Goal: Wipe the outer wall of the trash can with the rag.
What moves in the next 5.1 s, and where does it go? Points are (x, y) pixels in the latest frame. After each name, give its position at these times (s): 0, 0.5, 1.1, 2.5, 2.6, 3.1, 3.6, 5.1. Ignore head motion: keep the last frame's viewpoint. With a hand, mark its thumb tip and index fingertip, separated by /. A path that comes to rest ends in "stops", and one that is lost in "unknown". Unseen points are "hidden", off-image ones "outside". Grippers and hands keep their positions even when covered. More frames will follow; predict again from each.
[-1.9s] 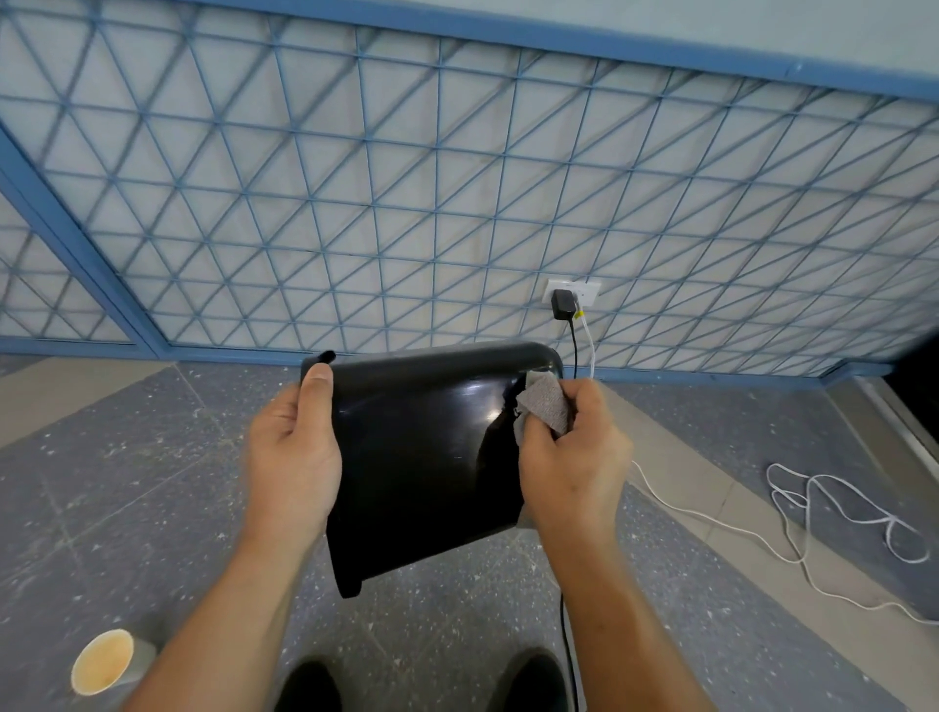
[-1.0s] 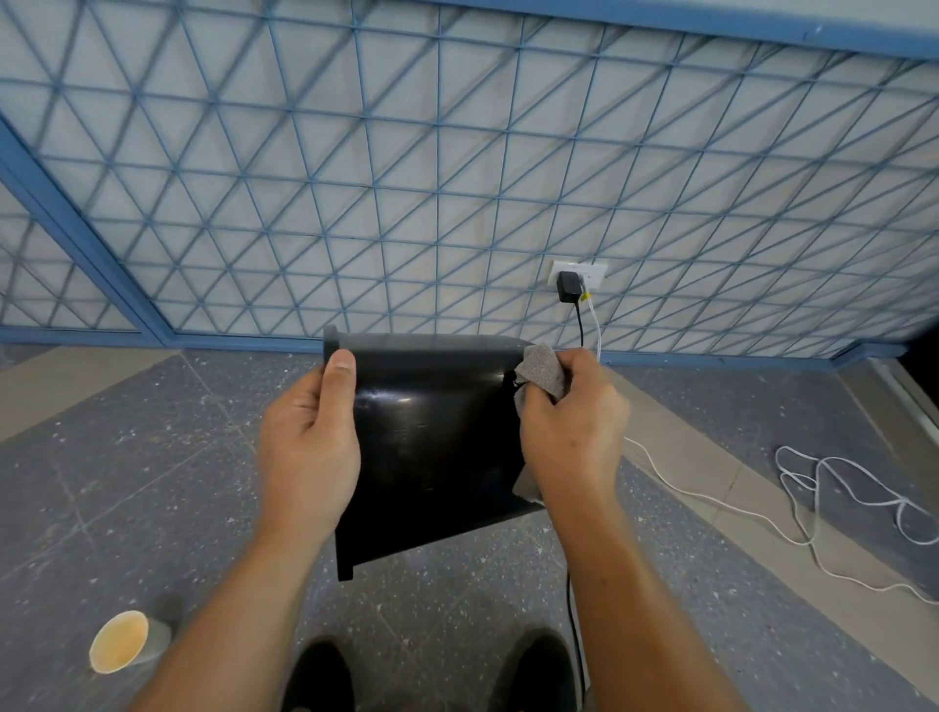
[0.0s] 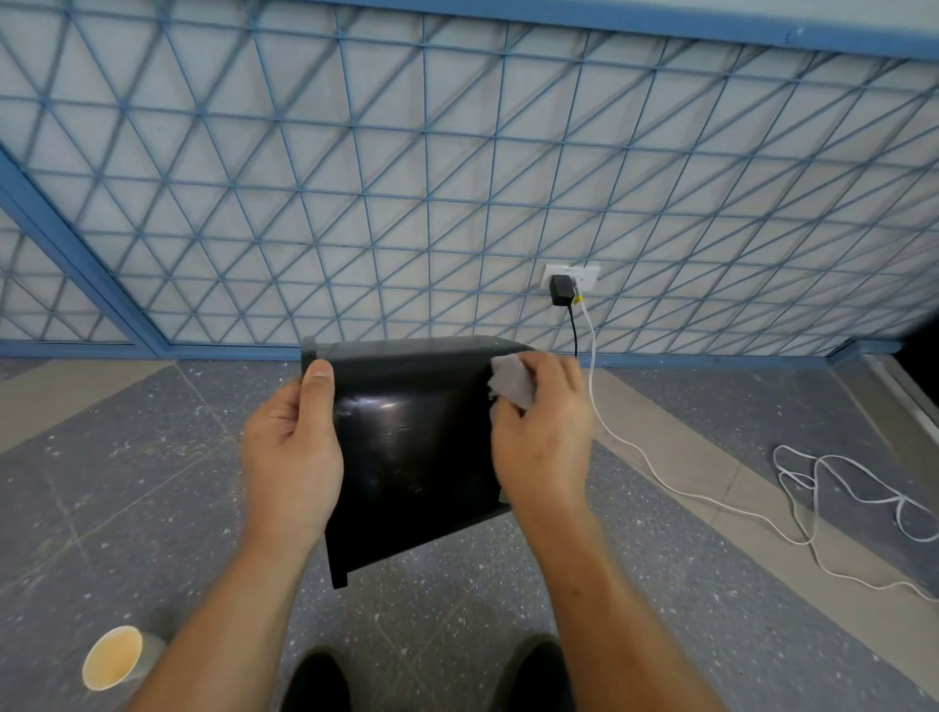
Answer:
black plastic trash can: (418, 445) (415, 434) (436, 423) (418, 407) (425, 406) (428, 397) (426, 389) (437, 380)
gray rag: (511, 383) (521, 422) (534, 458) (573, 337) (512, 345) (481, 371) (471, 364) (378, 381)
left hand: (315, 364)/(343, 410) (324, 361)/(343, 421) (359, 381)/(388, 382) (327, 374)/(362, 398) (334, 372)/(372, 399) (336, 372)/(376, 390) (334, 362)/(379, 390) (341, 374)/(385, 420)
right hand: (508, 394)/(513, 363) (539, 365)/(537, 367) (541, 407)/(541, 411) (640, 301)/(608, 295) (571, 309)/(566, 291) (379, 423)/(395, 361) (456, 380)/(450, 344) (390, 384)/(382, 350)

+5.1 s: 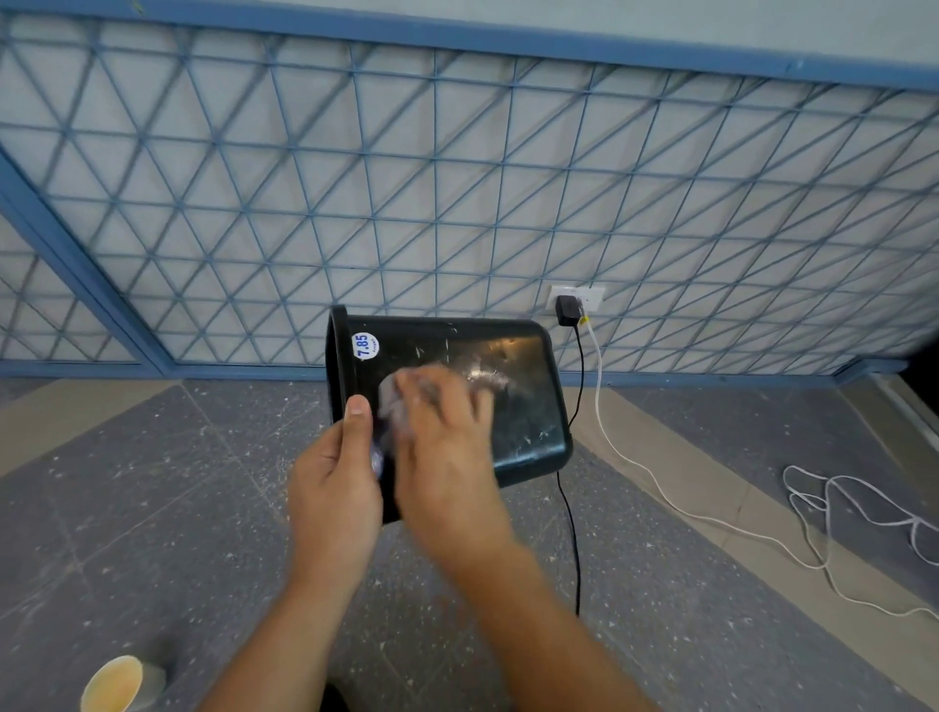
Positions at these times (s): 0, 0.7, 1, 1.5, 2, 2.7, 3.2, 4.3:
black plastic trash can: (452, 407) (462, 419) (477, 431) (481, 432) (409, 389) (434, 409) (445, 394) (411, 392)
gray rag: (393, 408) (537, 371) (448, 362) (496, 352) (402, 443) (488, 395) (530, 368) (462, 390)
left hand: (358, 402)/(399, 447) (381, 414)/(377, 484) (430, 431)/(425, 494) (423, 430)/(411, 500) (300, 395)/(350, 440) (364, 409)/(366, 475) (408, 430)/(399, 487) (385, 440)/(368, 494)
right hand: (406, 412)/(398, 377) (542, 380)/(547, 354) (451, 370)/(448, 334) (499, 361)/(490, 335) (406, 455)/(394, 420) (493, 406)/(485, 375) (535, 369)/(543, 336) (475, 362)/(466, 339)

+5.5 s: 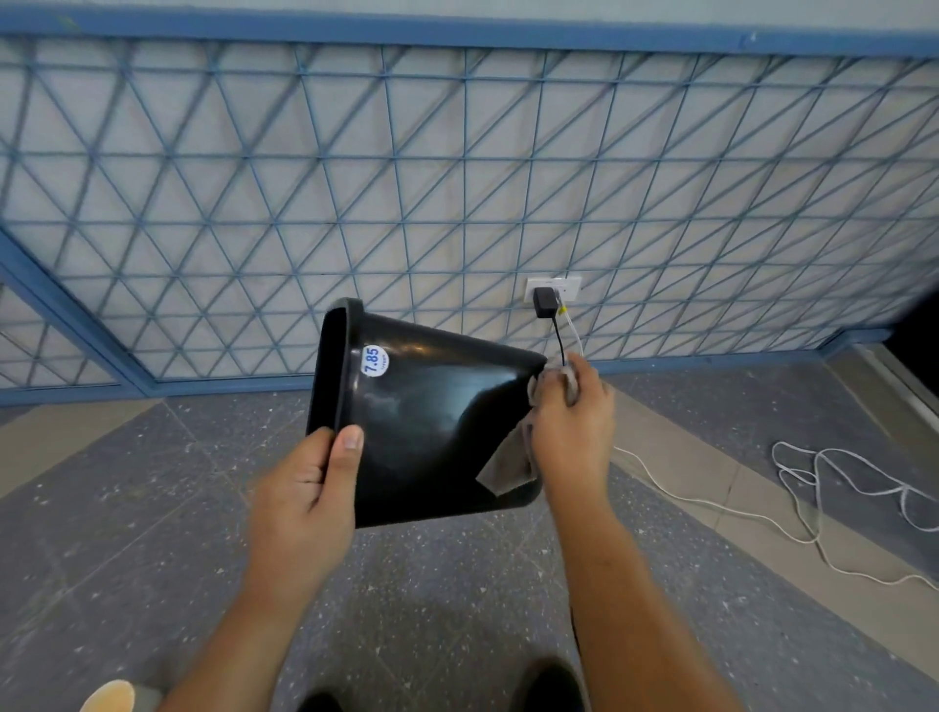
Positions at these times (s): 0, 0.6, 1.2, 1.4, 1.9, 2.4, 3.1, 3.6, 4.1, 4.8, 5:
black plastic trash can: (430, 421) (404, 486) (406, 439) (385, 420) (383, 401) (366, 410) (386, 410) (380, 409) (396, 428) (401, 379) (398, 358)
gray rag: (524, 440) (486, 471) (515, 421) (471, 412) (433, 412) (459, 351) (349, 431) (401, 388) (488, 429) (437, 357) (419, 356)
left hand: (349, 433)/(352, 475) (297, 420)/(333, 404) (350, 434)/(376, 441) (331, 419)/(357, 437) (305, 421)/(349, 460) (325, 421)/(330, 495) (279, 429)/(316, 468) (276, 423)/(314, 461) (295, 420)/(309, 479) (373, 351)/(367, 392) (350, 339)/(348, 376)
right hand: (551, 374)/(551, 359) (511, 420)/(500, 415) (507, 407)/(521, 395) (464, 414)/(473, 396) (434, 431)/(426, 404) (463, 355)/(459, 345) (365, 445)/(335, 420) (417, 409)/(394, 382) (488, 443)/(483, 412) (445, 366)/(437, 352) (427, 367)/(419, 348)

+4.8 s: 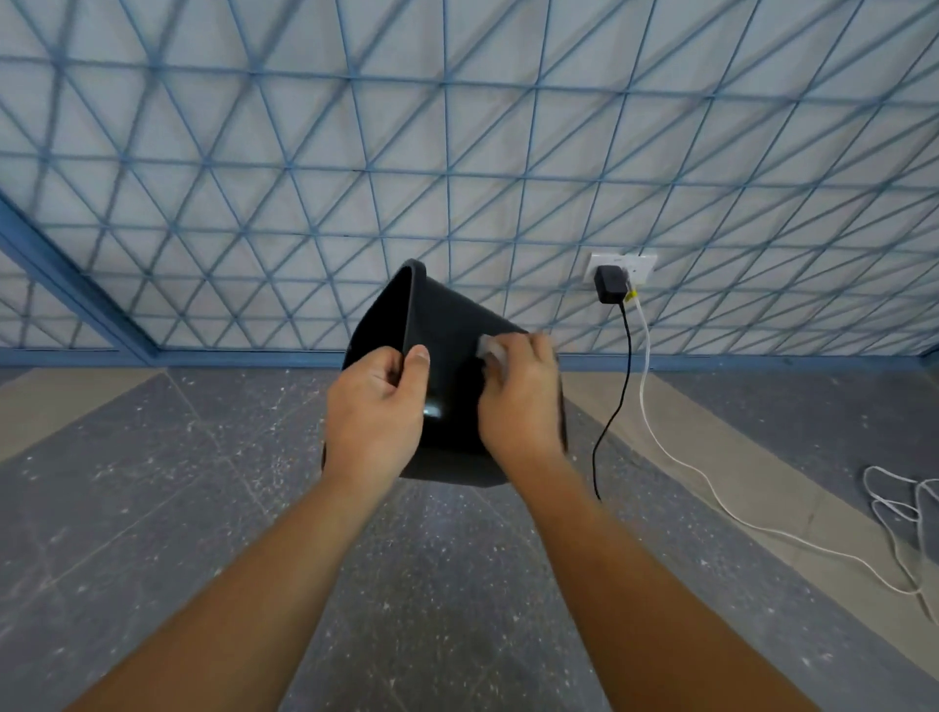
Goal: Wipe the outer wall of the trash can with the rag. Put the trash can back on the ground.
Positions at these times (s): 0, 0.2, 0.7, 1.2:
black plastic trash can: (445, 382) (438, 350) (401, 353) (379, 362)
gray rag: (490, 352) (463, 347) (467, 373) (471, 437)
left hand: (410, 342)/(399, 397) (377, 322)/(373, 370) (382, 343)/(366, 377) (435, 393)/(423, 396)
right hand: (500, 365)/(490, 345) (473, 362)/(463, 337) (472, 379)/(470, 365) (479, 400)/(490, 399)

